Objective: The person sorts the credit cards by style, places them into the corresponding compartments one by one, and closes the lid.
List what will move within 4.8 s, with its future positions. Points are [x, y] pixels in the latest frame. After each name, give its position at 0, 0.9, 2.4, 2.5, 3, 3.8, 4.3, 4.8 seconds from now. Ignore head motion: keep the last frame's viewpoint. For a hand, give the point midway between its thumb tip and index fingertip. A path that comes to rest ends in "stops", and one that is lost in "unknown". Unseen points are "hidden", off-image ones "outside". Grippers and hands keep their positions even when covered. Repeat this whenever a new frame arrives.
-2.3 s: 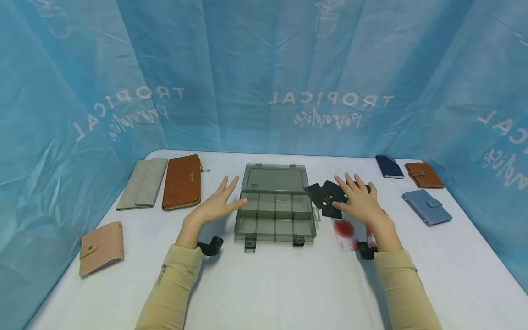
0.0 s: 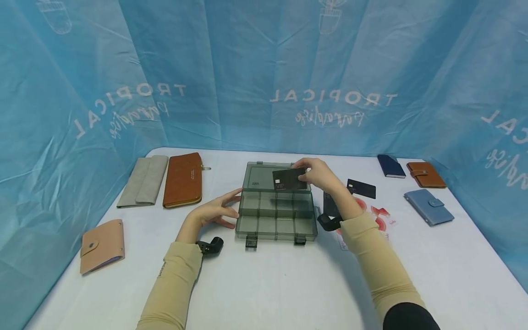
black credit card: [290, 179] [257, 205] stops
black credit card: [332, 189] [332, 189] [332, 189] [330, 188] [332, 190] [332, 185] [311, 177] [290, 192]
right hand: [290, 172] [259, 197] [314, 184] [320, 187] [327, 190] [329, 177] [309, 165] [292, 186]

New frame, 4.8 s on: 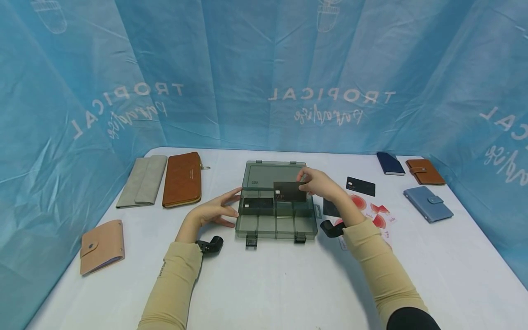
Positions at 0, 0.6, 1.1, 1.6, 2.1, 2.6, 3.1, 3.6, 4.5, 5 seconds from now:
black credit card: [290, 191] [291, 204] stops
black credit card: [330, 207] [330, 207] [330, 207] [330, 207] [331, 201] [324, 183] [287, 176] [263, 198] [257, 204] [256, 205]
right hand: [292, 185] [290, 198] [293, 197] [317, 192] [325, 199] [321, 174] [284, 168] [263, 188] [260, 195] [286, 181]

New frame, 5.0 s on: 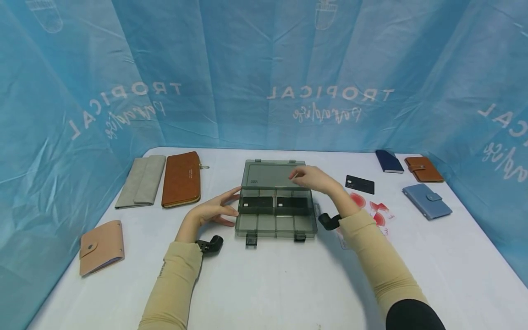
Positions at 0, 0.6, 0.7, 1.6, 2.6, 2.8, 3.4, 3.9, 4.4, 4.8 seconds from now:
black credit card: [360, 184] [356, 184] [356, 183] hidden [291, 198] [290, 202] stops
red and white card: [361, 203] [361, 203] [361, 203] [361, 203] [361, 203] [361, 203] [361, 203] [361, 203] [355, 203] [344, 184]
right hand: [285, 179] [348, 178] [352, 179] unknown

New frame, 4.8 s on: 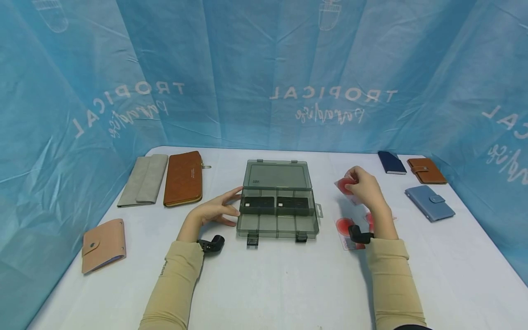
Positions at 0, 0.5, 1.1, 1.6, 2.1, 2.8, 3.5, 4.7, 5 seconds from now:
red and white card: [346, 185] [300, 191] [259, 223] stops
red and white card: [345, 232] [345, 232] [345, 232] [345, 232] [345, 232] [347, 225] [328, 198] [293, 224] [293, 225]
right hand: [340, 181] [299, 179] [264, 217] [264, 219] [308, 211] [339, 223] [333, 187] [297, 219] [298, 216]

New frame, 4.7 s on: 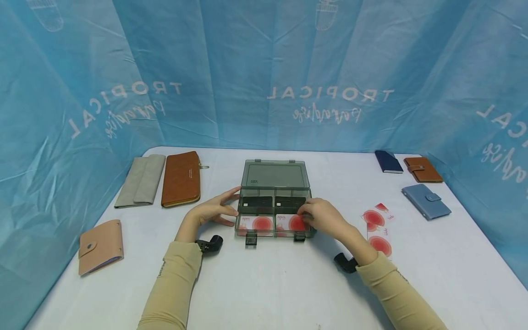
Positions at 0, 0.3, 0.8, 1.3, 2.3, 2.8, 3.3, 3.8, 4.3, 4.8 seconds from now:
red and white card: [378, 215] [378, 215] [376, 215] [375, 215] [341, 193] [285, 196] [260, 220] [255, 222] stops
right hand: [295, 218] [296, 216] [340, 203] [372, 218] [336, 186] [288, 193] [264, 217] [262, 219] [275, 214] [331, 215]

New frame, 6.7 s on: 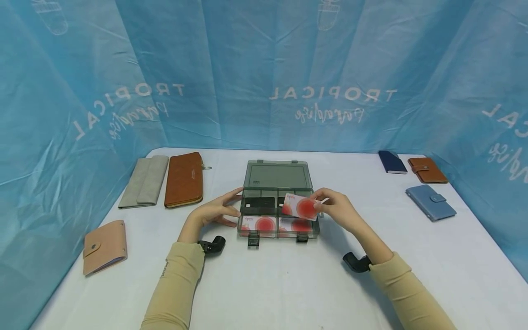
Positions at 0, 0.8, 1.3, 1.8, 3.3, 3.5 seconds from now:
translucent gray compartment box with lid: [278, 200] [278, 200] [278, 200] [278, 193] [279, 211] [279, 211]
red and white card: [300, 207] [295, 224] [296, 226] [296, 226] hidden hidden
left hand: [237, 200] [237, 199] [237, 200] [236, 200] [260, 232] [260, 232]
right hand: [307, 202] [300, 213] [304, 172] [308, 147] [293, 239] [293, 227]

